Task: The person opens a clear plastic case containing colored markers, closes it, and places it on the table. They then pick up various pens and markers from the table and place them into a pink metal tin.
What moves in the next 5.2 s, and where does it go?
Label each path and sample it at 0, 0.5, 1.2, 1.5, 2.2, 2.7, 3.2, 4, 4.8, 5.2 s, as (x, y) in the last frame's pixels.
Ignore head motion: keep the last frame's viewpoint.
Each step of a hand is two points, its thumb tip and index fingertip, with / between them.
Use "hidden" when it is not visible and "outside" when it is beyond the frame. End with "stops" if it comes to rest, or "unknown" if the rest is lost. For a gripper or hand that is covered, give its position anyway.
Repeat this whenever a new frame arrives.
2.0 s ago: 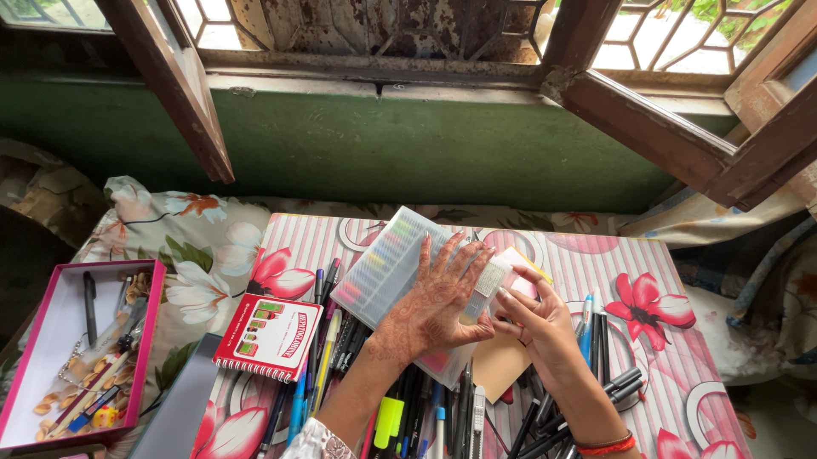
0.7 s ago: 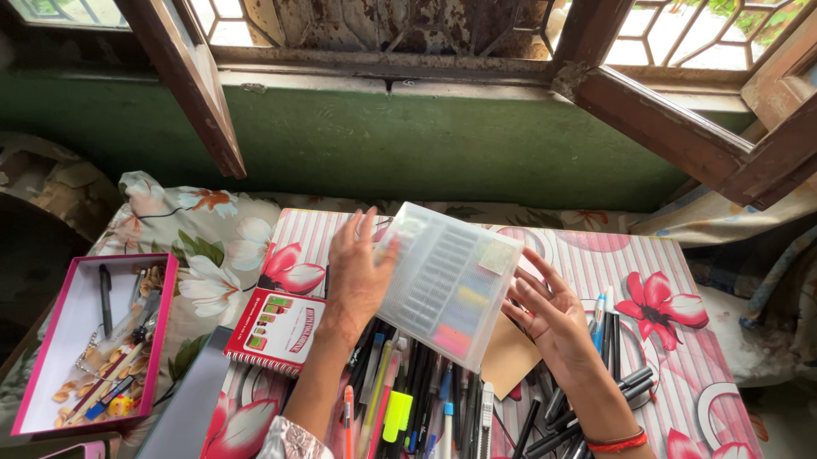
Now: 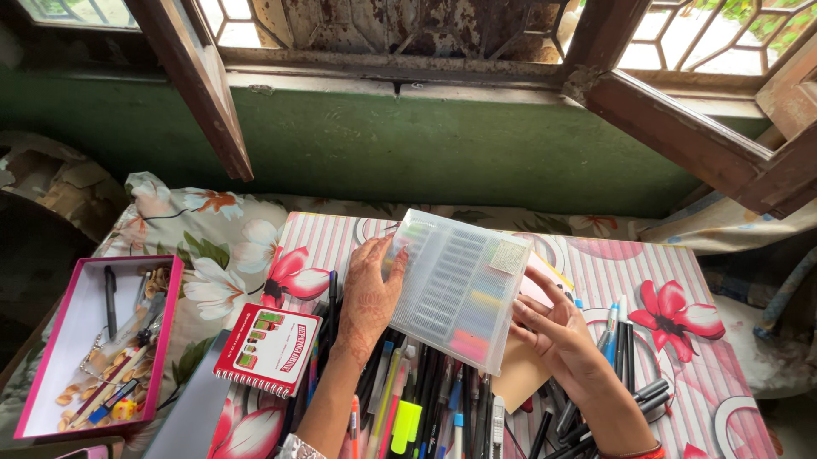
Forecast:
left hand: (406, 252)/(391, 236) (407, 251)/(394, 237) (500, 375)/(498, 264) (496, 384)/(499, 268) (505, 375)/(498, 263) (506, 365)/(498, 264) (508, 365)/(500, 265) (511, 376)/(503, 269) (517, 327)/(495, 248) (513, 309)/(493, 277)
right hand: (523, 307)/(524, 270) (527, 301)/(526, 269) (530, 308)/(523, 269) (519, 316)/(515, 270) (515, 333)/(516, 267) (513, 331)/(517, 266) (509, 328)/(521, 270) (525, 297)/(522, 277) stops

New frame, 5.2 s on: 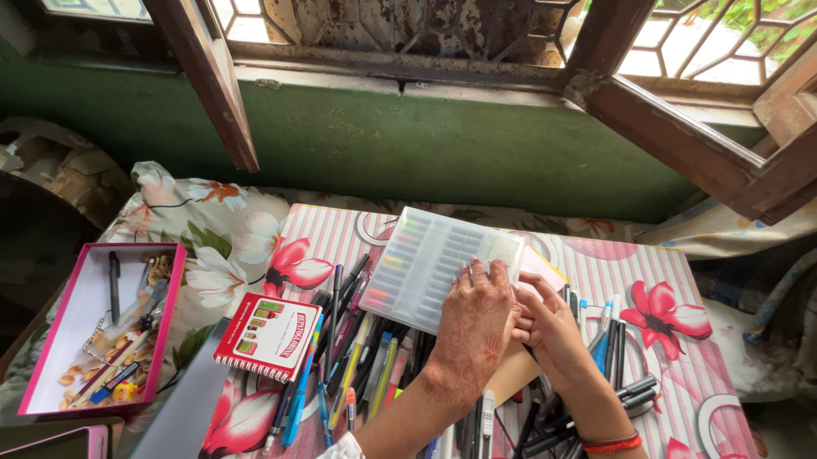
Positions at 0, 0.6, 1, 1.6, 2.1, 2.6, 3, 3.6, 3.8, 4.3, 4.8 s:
clear plastic marker case: (443, 277) (448, 281) (444, 279) (442, 280) (445, 279) (440, 278) (443, 284) (451, 245) (467, 214) (453, 266) (485, 296)
left hand: (509, 304)/(489, 272) (500, 315)/(497, 281) (508, 323)/(491, 286) (491, 323)/(493, 302) (506, 314)/(496, 300) (509, 315)/(494, 289) (478, 370)/(500, 283) (453, 295)/(473, 245) (436, 242)/(426, 202) (400, 233)/(372, 206) (424, 275)/(426, 249)
right hand: (523, 290)/(512, 278) (519, 296)/(517, 287) (525, 296)/(515, 282) (516, 300)/(513, 285) (514, 296)/(507, 285) (528, 290)/(509, 279) (515, 294)/(511, 279) (518, 255)/(525, 212) (513, 256)/(564, 182) (521, 285)/(523, 246) (539, 264)/(548, 225)

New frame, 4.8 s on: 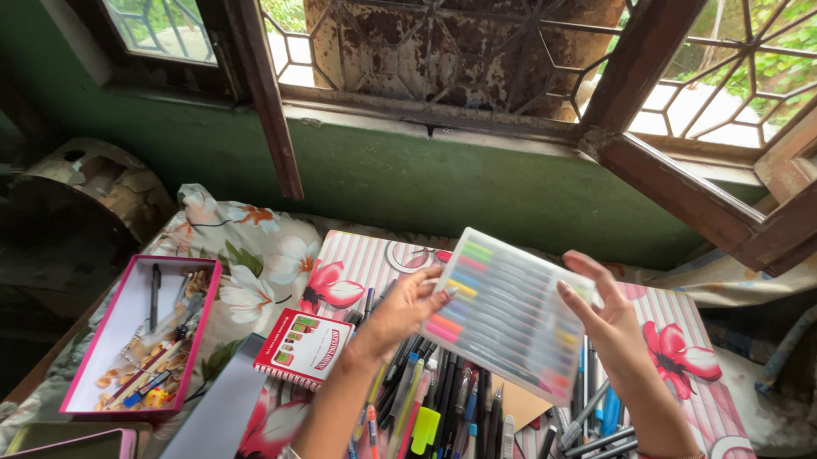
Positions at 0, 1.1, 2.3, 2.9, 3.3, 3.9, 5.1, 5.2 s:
clear plastic marker case: (508, 315) (492, 299) (478, 292) stops
left hand: (454, 291)/(454, 270) (446, 272)/(447, 263) (434, 267)/(437, 265) (431, 268)/(435, 267) (433, 268)/(437, 264) (433, 270)/(436, 265) (440, 273)/(439, 267) (442, 275)/(440, 266)
right hand: (559, 288)/(567, 255) (568, 291)/(564, 284) (508, 291)/(529, 265) (528, 291)/(537, 275) (566, 288)/(558, 288) (517, 289)/(514, 295) (511, 294)/(517, 290) (513, 293)/(519, 290)

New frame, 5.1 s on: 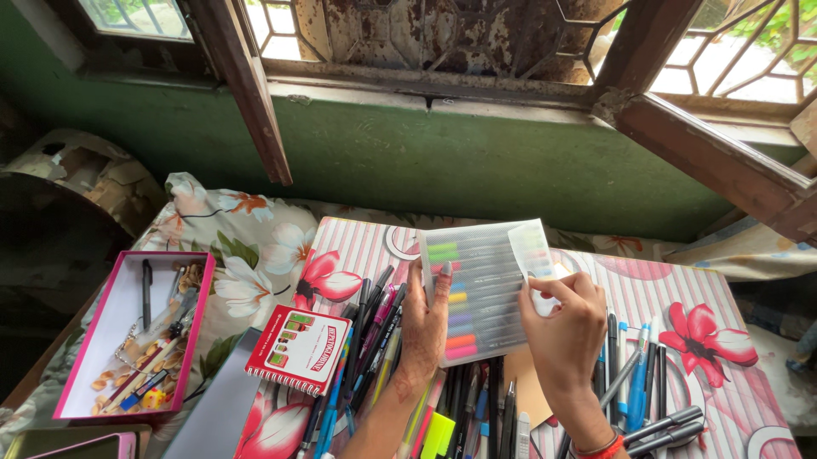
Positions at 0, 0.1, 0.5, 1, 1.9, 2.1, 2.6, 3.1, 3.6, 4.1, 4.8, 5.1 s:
clear plastic marker case: (489, 291) (490, 290) (485, 291) (487, 290) (494, 283) (494, 284) (496, 288) (502, 279) (520, 277) (507, 266) (526, 271) (526, 287)
left hand: (446, 269)/(444, 261) (449, 271)/(446, 259) (441, 268)/(439, 259) (448, 272)/(444, 261) (435, 267)/(438, 254) (436, 265)/(439, 253) (439, 262)/(443, 249) (441, 266)/(452, 258) (458, 278)/(451, 247) (449, 272)/(452, 257) (504, 342)/(469, 237) (467, 305)/(507, 282)
right hand: (527, 289)/(532, 284) (528, 287)/(535, 283) (519, 293)/(524, 287) (525, 287)/(533, 287) (521, 288)/(555, 244) (519, 285)/(559, 242) (555, 275)/(550, 261) (569, 283)/(560, 263) (610, 276)/(581, 269) (571, 296)/(563, 271) (585, 292)/(571, 278) (610, 290)/(579, 290)

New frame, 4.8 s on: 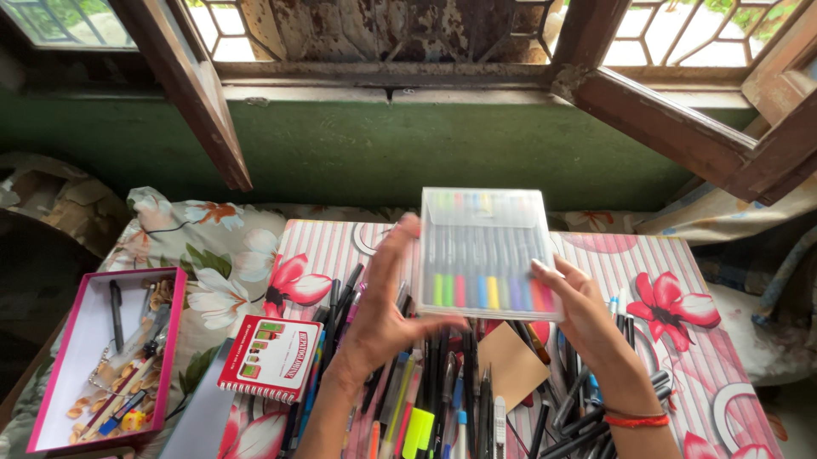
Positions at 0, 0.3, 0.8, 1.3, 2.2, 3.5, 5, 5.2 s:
clear plastic marker case: (486, 254) (485, 270) (446, 240) (475, 212) (714, 272) (559, 255) outside outside
bunch of black and grey markers: (606, 411) (606, 411) (606, 411) (606, 411) (608, 434) (563, 345) stops
left hand: (460, 328)/(414, 227) (426, 295)/(460, 268) (417, 270)/(421, 258) (450, 282)/(450, 269) (644, 445)/(669, 394) (520, 278)/(522, 264) (126, 288)/(127, 271) (112, 319)/(117, 306)
right hand: (543, 269)/(531, 255) (568, 264)/(540, 266) (525, 274)/(516, 245) (623, 239)/(548, 244) (797, 298)/(791, 280) (640, 284)/(616, 271) (442, 282)/(435, 268) (442, 282)/(435, 268)

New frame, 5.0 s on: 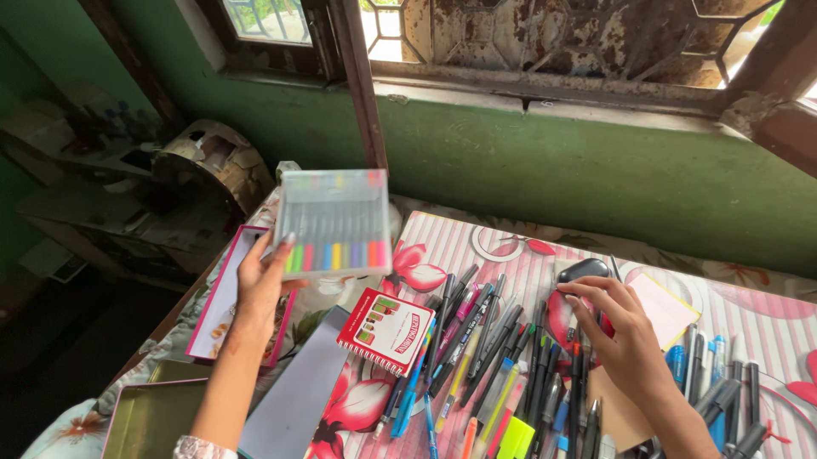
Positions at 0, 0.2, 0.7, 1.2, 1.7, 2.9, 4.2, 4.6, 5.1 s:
clear plastic marker case: (332, 223) (314, 250) (307, 251) (346, 295) stops
pink metal tin: (156, 423) (156, 423) (156, 423) (156, 423) (175, 428) (140, 247) (627, 294) outside outside
bunch of black and grey markers: (728, 411) (728, 411) (728, 411) (728, 411) (728, 411) (728, 411) (728, 411) outside outside
left hand: (290, 242)/(290, 227) (271, 264)/(273, 255) (270, 254)/(267, 244) (245, 276)/(237, 265) (182, 344)/(150, 347) (94, 301)/(117, 302) (510, 231)/(524, 222) outside outside/(731, 446)
right hand: (573, 306)/(565, 290) (572, 306)/(565, 290) (573, 308)/(566, 293) (573, 309)/(566, 292) (573, 309)/(565, 292) (574, 310)/(564, 296) (721, 303)/(693, 294) outside outside

